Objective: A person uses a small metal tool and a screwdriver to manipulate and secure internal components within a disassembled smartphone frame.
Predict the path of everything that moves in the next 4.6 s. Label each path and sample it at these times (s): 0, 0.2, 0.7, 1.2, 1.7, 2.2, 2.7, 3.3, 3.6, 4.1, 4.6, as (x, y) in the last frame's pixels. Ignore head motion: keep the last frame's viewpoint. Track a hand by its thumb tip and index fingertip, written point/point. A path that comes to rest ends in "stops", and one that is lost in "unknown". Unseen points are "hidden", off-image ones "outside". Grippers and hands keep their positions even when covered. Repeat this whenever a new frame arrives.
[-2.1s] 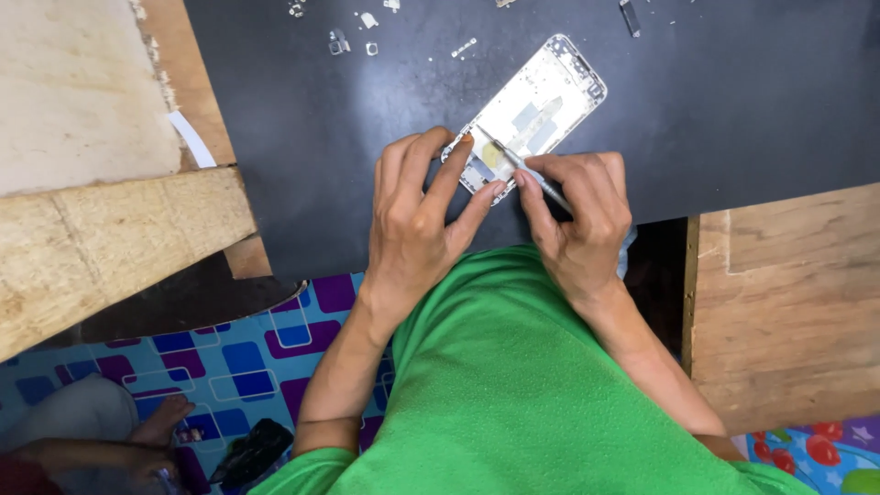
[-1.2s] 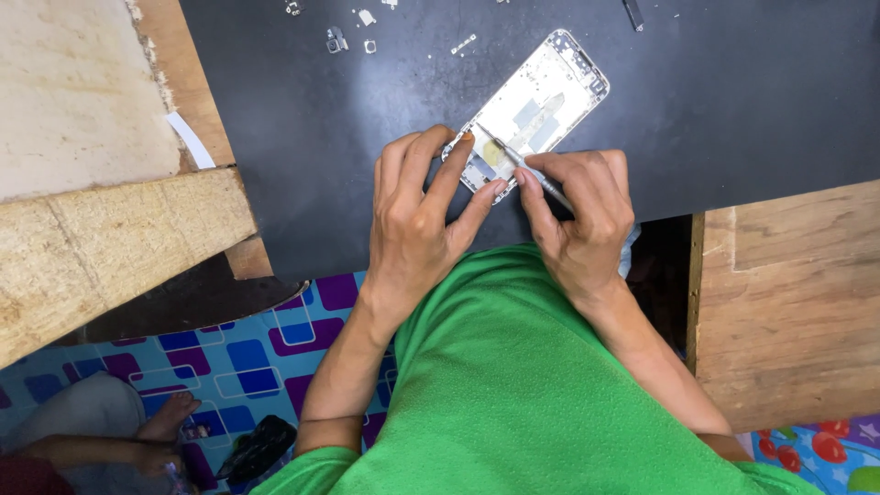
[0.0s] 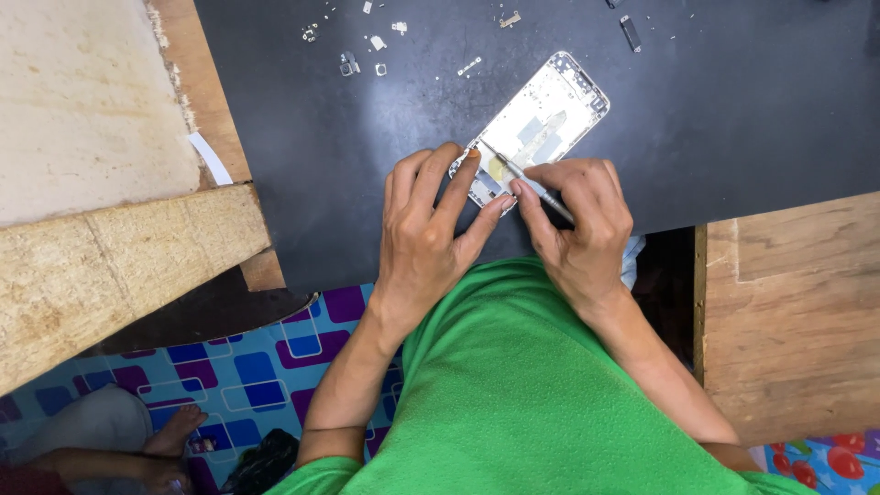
slim silver metal precision tool: (527, 180) (527, 180) (526, 177) (527, 177) (526, 176) (527, 176) (527, 174) (524, 173) (525, 175) (488, 115) (499, 122)
right hand: (517, 178)/(530, 176) (519, 178)/(533, 178) (516, 175)/(535, 172) (517, 174)/(533, 172) (529, 168)/(537, 173) (527, 164)/(537, 172) (520, 167)/(533, 167) (512, 168)/(533, 172) (510, 170)/(530, 172) (475, 111)/(482, 103) (483, 117)/(491, 110)

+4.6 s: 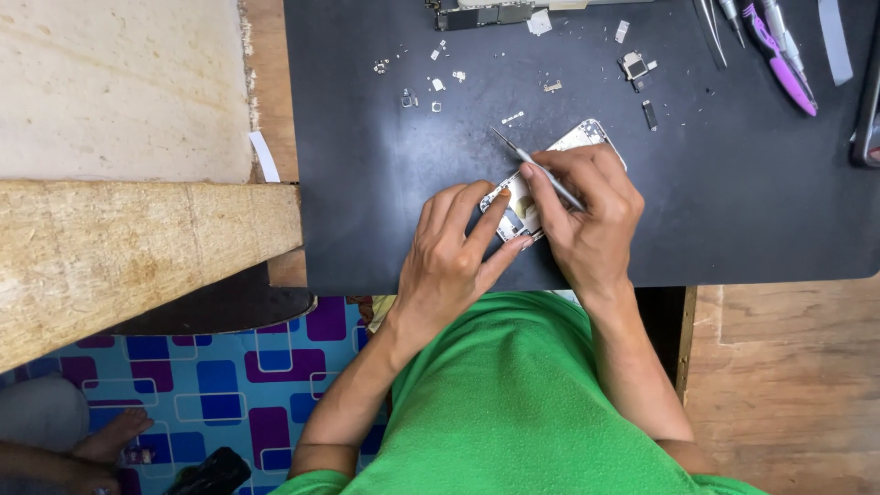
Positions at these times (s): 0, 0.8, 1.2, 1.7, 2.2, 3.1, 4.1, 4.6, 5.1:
slim silver metal precision tool: (538, 169) (547, 178) (547, 180) (547, 177) (548, 178) (542, 235) stops
left hand: (527, 233)/(505, 195) (526, 233)/(507, 195) (526, 234)/(507, 196) (526, 234)/(507, 196) (527, 234)/(507, 196) (502, 215)/(489, 197) stops
right hand: (525, 162)/(532, 157) (539, 173)/(547, 166) (538, 173)/(547, 166) (538, 173)/(546, 166) (537, 175)/(546, 168) (538, 232)/(543, 225) stops

